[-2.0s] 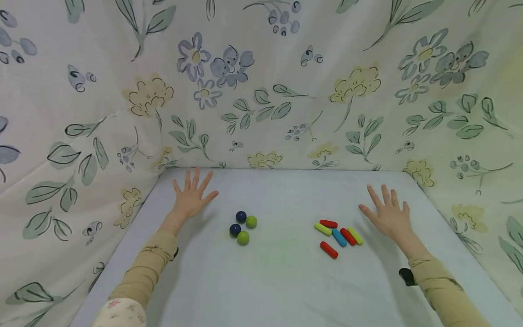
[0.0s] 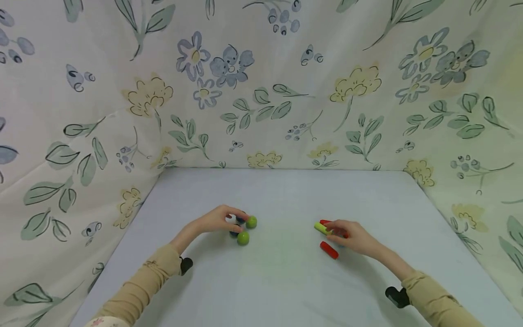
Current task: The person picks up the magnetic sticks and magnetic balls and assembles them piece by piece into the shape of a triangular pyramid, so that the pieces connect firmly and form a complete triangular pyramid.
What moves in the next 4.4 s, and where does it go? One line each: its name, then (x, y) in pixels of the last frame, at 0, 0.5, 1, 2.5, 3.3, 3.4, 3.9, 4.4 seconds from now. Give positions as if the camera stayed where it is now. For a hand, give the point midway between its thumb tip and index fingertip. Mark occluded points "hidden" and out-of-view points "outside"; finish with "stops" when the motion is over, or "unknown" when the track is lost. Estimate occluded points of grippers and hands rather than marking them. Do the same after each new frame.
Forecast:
green magnetic ball: (243, 238) (243, 238) (243, 238) (247, 235) (259, 212) (261, 209) (273, 204) (280, 215)
left hand: (245, 226) (245, 236) (244, 239) (247, 235) (259, 212) (261, 210) (272, 205) (280, 216)
right hand: (327, 235) (325, 247) (328, 252) stops

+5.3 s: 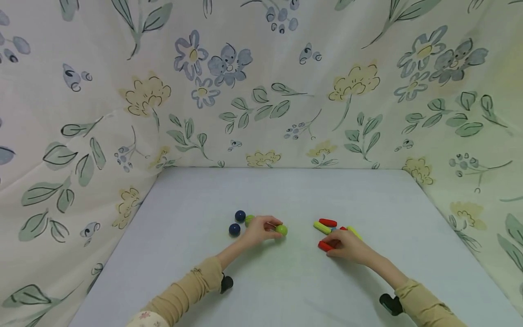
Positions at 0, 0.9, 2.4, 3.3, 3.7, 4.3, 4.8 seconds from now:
green magnetic ball: (281, 231) (281, 237) (281, 237) (281, 237) (281, 237) (280, 239) (280, 245)
red magnetic stick: (327, 247) (327, 247) (310, 240) (295, 239) stops
left hand: (282, 232) (282, 238) (282, 239) (282, 239) (283, 239) (283, 240) (283, 247)
right hand: (326, 250) (326, 250) (308, 243) (293, 241) stops

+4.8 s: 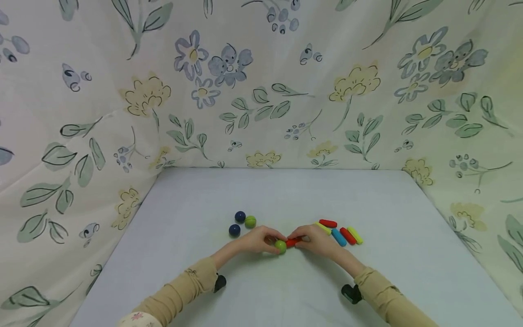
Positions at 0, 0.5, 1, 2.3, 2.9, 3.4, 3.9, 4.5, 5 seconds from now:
green magnetic ball: (280, 246) (278, 250) (265, 254) (258, 255) stops
red magnetic stick: (293, 243) (289, 242) (275, 245) (268, 243) stops
green magnetic ball: (250, 222) (250, 222) (250, 222) (250, 222) (250, 222) (251, 221) (254, 221) (276, 220) (286, 219)
left hand: (283, 248) (280, 252) (266, 256) (258, 257) stops
right hand: (291, 244) (292, 241) (278, 242) (258, 220) (252, 220) (250, 221) (252, 220) (276, 220) (288, 218)

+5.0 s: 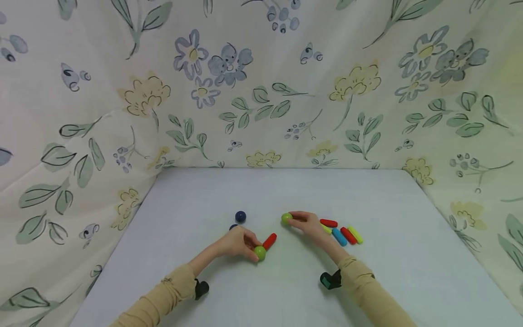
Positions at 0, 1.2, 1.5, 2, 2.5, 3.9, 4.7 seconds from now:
green magnetic ball: (287, 219) (282, 225) stops
right hand: (288, 218) (283, 225) (282, 228) (282, 228) (283, 228) (312, 210) (328, 217)

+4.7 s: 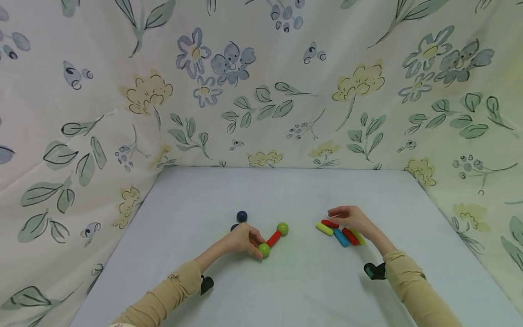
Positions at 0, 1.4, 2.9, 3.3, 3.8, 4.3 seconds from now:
red magnetic stick: (330, 223) (331, 216) (310, 224) (304, 229) (298, 235) (294, 237)
right hand: (330, 217) (330, 216) (310, 224) (305, 229) (298, 235) (293, 237)

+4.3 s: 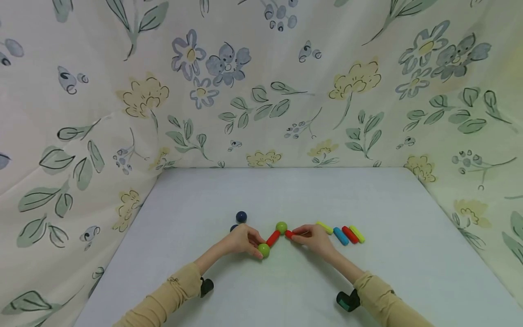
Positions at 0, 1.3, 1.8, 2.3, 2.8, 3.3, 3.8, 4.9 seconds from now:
green magnetic ball: (263, 251) (265, 254) (279, 263) (280, 264) (289, 270) (295, 272) (288, 275) (277, 278)
red magnetic stick: (273, 239) (274, 240) (278, 247) (277, 247) (281, 255) (282, 259) (274, 265) (264, 267)
green magnetic ball: (281, 228) (280, 229) (275, 232) (275, 232) (274, 239) (271, 247) (260, 255) (251, 256)
red magnetic stick: (293, 236) (292, 236) (289, 233) (289, 233) (287, 236) (282, 239) (270, 243) (262, 245)
left hand: (262, 253) (264, 257) (274, 267) (272, 237) (276, 241) (274, 251) (263, 257) (253, 259)
right hand: (293, 237) (292, 239) (289, 235) (293, 234) (290, 235) (284, 236) (284, 234) (257, 216)

